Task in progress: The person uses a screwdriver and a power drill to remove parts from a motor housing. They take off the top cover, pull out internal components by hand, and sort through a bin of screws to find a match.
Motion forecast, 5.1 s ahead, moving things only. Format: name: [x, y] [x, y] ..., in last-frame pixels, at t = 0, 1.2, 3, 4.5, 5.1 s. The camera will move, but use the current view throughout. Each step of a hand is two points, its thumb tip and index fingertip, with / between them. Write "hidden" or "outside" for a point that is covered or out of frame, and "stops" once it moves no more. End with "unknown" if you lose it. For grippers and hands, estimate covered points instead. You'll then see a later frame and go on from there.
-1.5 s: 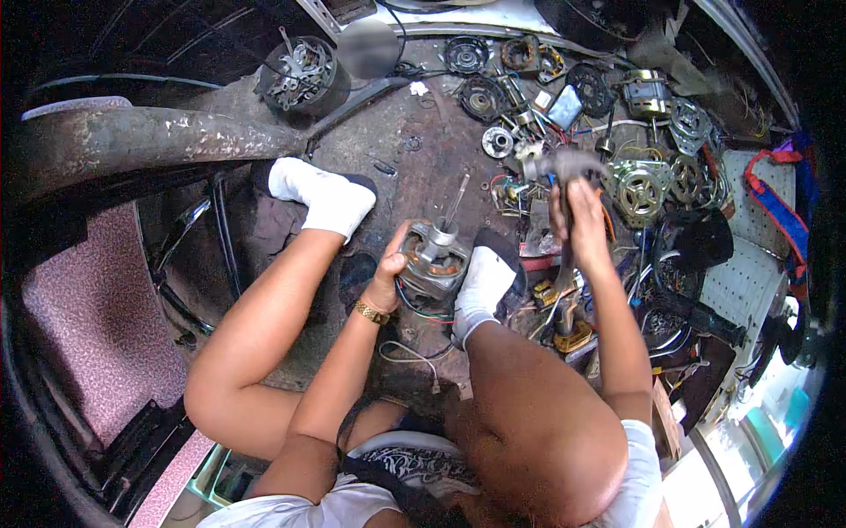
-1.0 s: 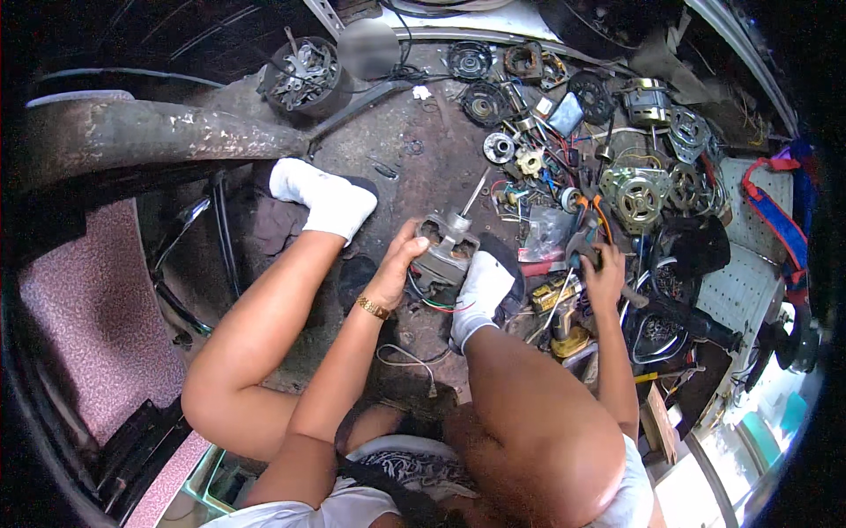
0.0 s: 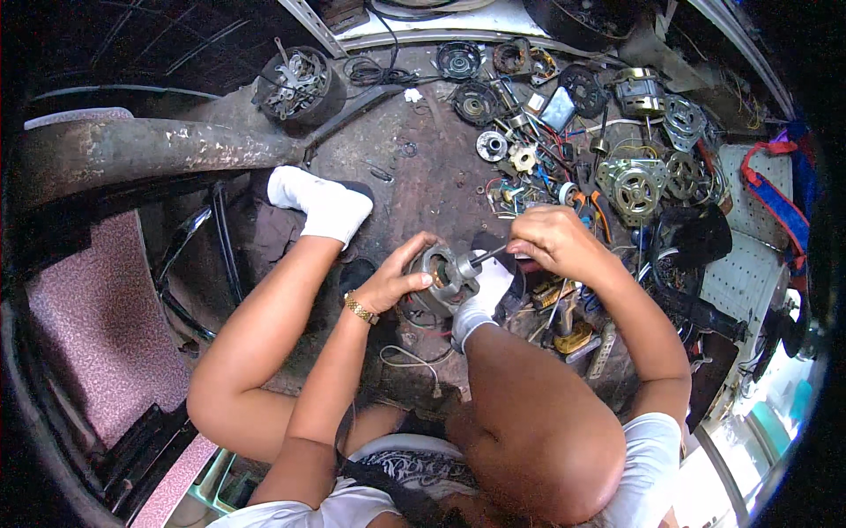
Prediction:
motor stator with copper windings and wires: [435, 285] [460, 286] [419, 289] [421, 287] [438, 282]
motor top cover with rotor and shaft: [456, 271] [477, 249] [442, 276] [443, 274] [462, 262]
left hand: [432, 280]/[439, 243] [427, 241]/[471, 249] [396, 308]/[433, 223] [400, 311]/[429, 223] [424, 311]/[444, 226]
right hand: [510, 250]/[527, 242] [497, 170]/[505, 177] [488, 306]/[526, 269] [471, 302]/[498, 250] [471, 288]/[461, 241]

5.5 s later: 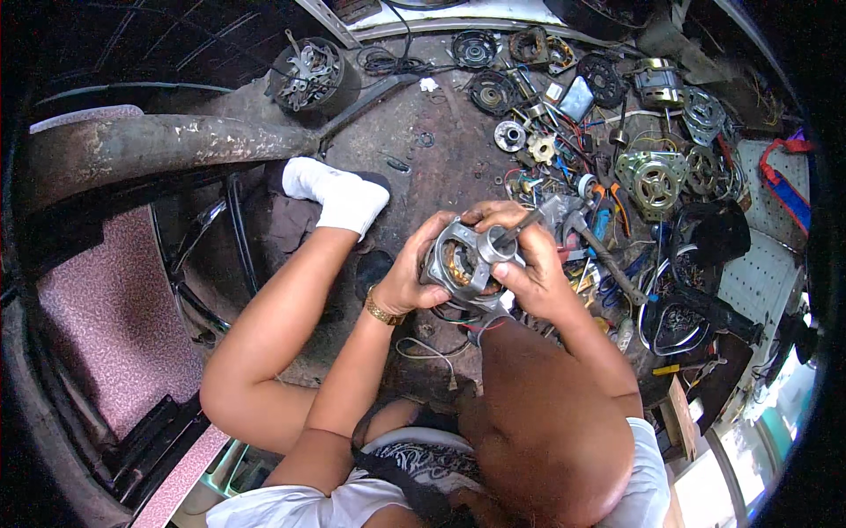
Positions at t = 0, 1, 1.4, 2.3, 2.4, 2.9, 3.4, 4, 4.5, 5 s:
claw hammer: [590, 240] [500, 286] [480, 297] [639, 262] stops
motor stator with copper windings and wires: [460, 272] [446, 239] [440, 233] [472, 255] [472, 255] [453, 237] [441, 207] [458, 246] [460, 248] [448, 210]
motor top cover with rotor and shaft: [486, 249] [453, 204] [446, 194] [492, 223] [491, 224] [551, 193] [553, 200] [579, 202] [580, 204] [568, 206]
left hand: [452, 296]/[465, 215] [433, 226]/[421, 208] [423, 227]/[415, 208] [470, 263]/[450, 213] [471, 263]/[452, 214] [466, 258]/[440, 207] [449, 223]/[436, 179] [436, 281]/[453, 198] [433, 285]/[453, 192] [445, 229]/[437, 186]
right hand: [492, 268]/[482, 228] [503, 297]/[506, 269] [494, 290]/[496, 269] [521, 188]/[489, 187] [521, 188]/[490, 195] [592, 165]/[566, 164] [593, 177]/[573, 169] [617, 179]/[595, 167] [621, 182]/[600, 171] [615, 185]/[591, 175]

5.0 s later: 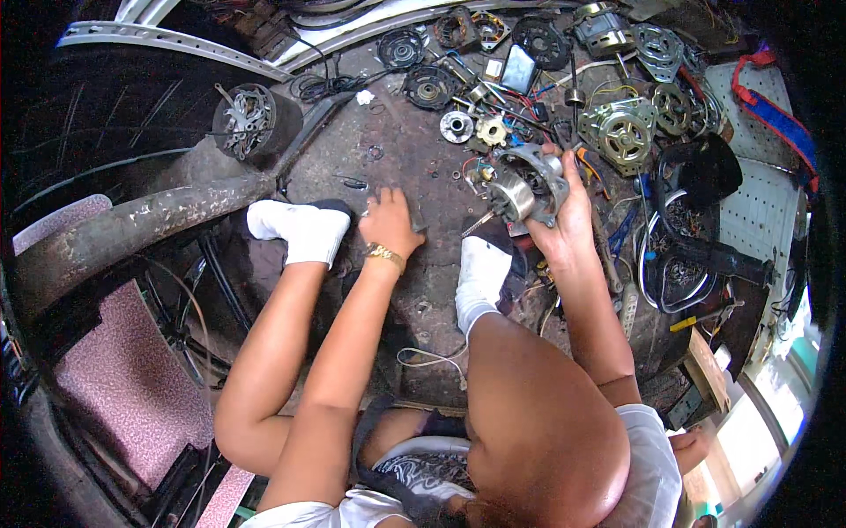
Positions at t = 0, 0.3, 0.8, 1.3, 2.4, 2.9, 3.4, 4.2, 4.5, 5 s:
motor stator with copper windings and wires: [414, 218] [391, 215] [389, 219] [389, 219] [389, 219] [389, 219] [389, 219] [389, 219] [402, 227] [400, 217]
left hand: [416, 237]/[398, 196] [426, 224]/[410, 191] [459, 217]/[446, 190] [464, 218]/[454, 203] [475, 217]/[458, 211] [477, 220]/[462, 206] [457, 217]/[448, 203] [427, 223]/[413, 188] [415, 206]/[403, 190] [411, 235]/[383, 192]
right hand: [572, 152]/[544, 149] [567, 155]/[539, 151] [572, 159]/[544, 151] [569, 157]/[538, 150] [573, 150]/[542, 147] [571, 152]/[539, 148] [582, 150]/[552, 143] [580, 156]/[555, 147] [578, 156]/[553, 145] [600, 153]/[564, 142]

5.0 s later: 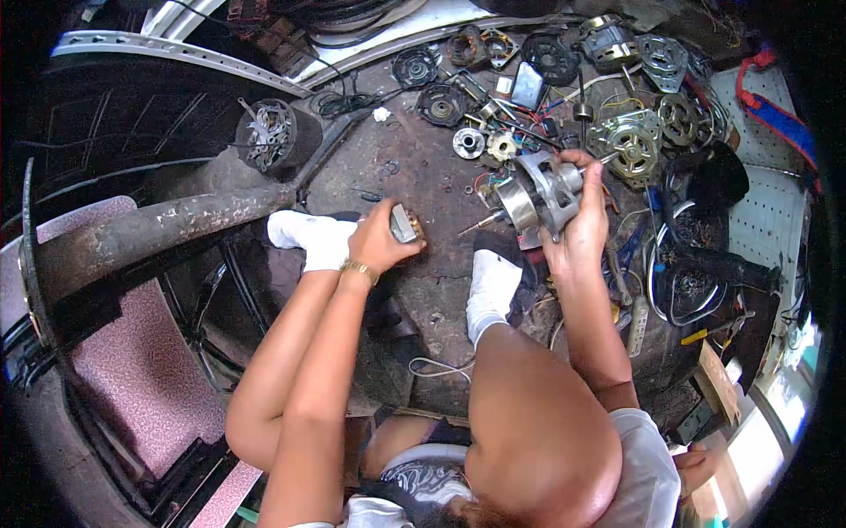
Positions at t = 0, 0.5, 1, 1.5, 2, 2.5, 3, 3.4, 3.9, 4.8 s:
claw hammer: [615, 267] [615, 267] [615, 267] [615, 267] [615, 267] [615, 267] [615, 267] [615, 267] [615, 267] [522, 179]
motor stator with copper windings and wires: [403, 226] [332, 261] [346, 264] [343, 268] [345, 276] [337, 280] [364, 285] [351, 285] [220, 285] [221, 280]
motor top cover with rotor and shaft: [539, 194] [491, 227] [461, 251] [452, 256] [448, 260] [473, 253] [475, 245] [471, 245] [448, 241] [437, 226]
left hand: [421, 247]/[395, 205] [458, 305]/[408, 222] [468, 309]/[415, 224] [471, 312]/[419, 223] [472, 316]/[425, 219] [459, 314]/[442, 216] [461, 301]/[457, 216] [461, 297]/[452, 217] [411, 262]/[443, 219] [408, 246]/[420, 206]
right hand: [598, 164]/[563, 155] [572, 207]/[516, 201] [522, 244]/[480, 232] [499, 260]/[465, 242] [477, 258]/[453, 241] [477, 311]/[438, 197] [479, 250]/[462, 220] [473, 253]/[458, 223] [517, 214]/[508, 182] [535, 191]/[537, 181]

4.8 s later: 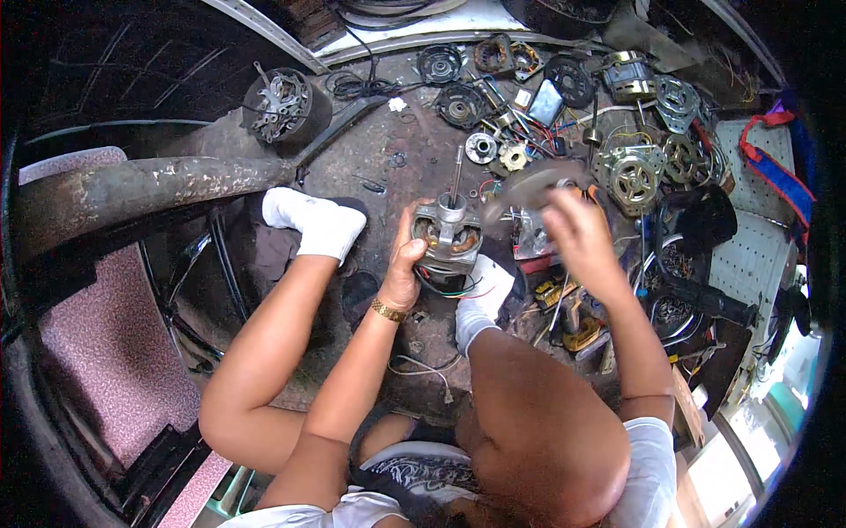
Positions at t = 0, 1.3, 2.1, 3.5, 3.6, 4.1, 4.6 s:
claw hammer: [545, 191] [514, 189] [602, 274] [597, 240] [612, 232] [543, 197] [568, 192]
motor stator with copper windings and wires: [446, 257] [448, 278] [457, 278] [448, 253] [446, 253] [441, 253] [437, 254]
motor top cover with rotor and shaft: [448, 224] [460, 254] [473, 250] [450, 218] [453, 220] [454, 223] [446, 225]
left hand: [420, 241]/[431, 202] [430, 268]/[441, 220] [438, 239]/[466, 238] [403, 216]/[452, 221] [405, 214]/[449, 219] [416, 221]/[436, 206] [414, 225]/[425, 206]
right hand: [554, 205]/[555, 196] [521, 195]/[514, 191] [513, 198]/[500, 178] [592, 251]/[606, 230] [601, 248]/[614, 229] [542, 205]/[543, 200] [564, 203]/[558, 201]

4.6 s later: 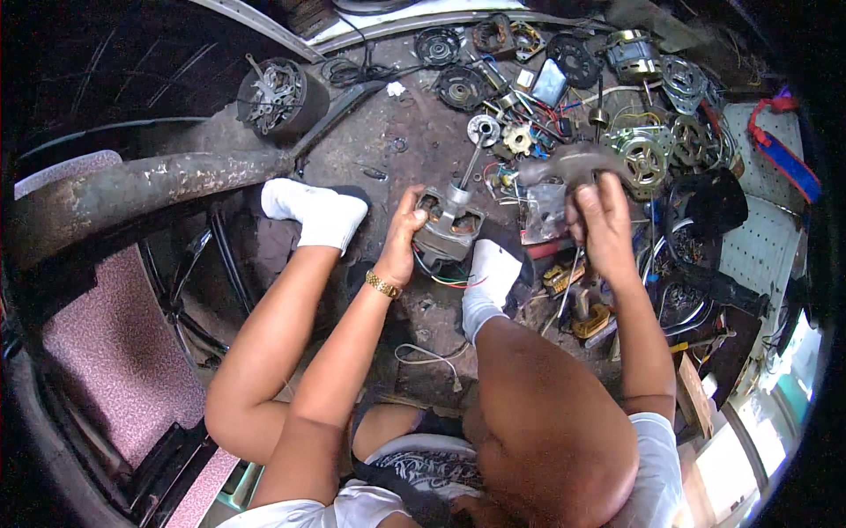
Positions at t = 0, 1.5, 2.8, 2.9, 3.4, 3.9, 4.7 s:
claw hammer: [580, 176] hidden [553, 222] [573, 224] [626, 235] [635, 233] hidden
motor stator with copper windings and wires: [444, 240] [443, 227] [447, 217] [453, 215] [450, 204] [447, 211] [447, 211]
motor top cover with rotor and shaft: [453, 210] [475, 224] [410, 194] [421, 193] [431, 192] [426, 199] [426, 199]
gray-purple cloth rag: [276, 240] [276, 240] [276, 240] [276, 240] [276, 240] [276, 240] [338, 289]
left hand: [420, 211]/[432, 190] [466, 245]/[450, 192] [408, 192]/[410, 209] [421, 190]/[430, 203] [451, 220]/[424, 206] [420, 233]/[419, 238] [358, 276]/[362, 270]
right hand: [576, 188]/[570, 185] [540, 209]/[550, 212] [560, 240]/[564, 217] [577, 242]/[584, 219] [619, 248]/[634, 237] [637, 229]/[628, 236] [676, 343]/[667, 334]

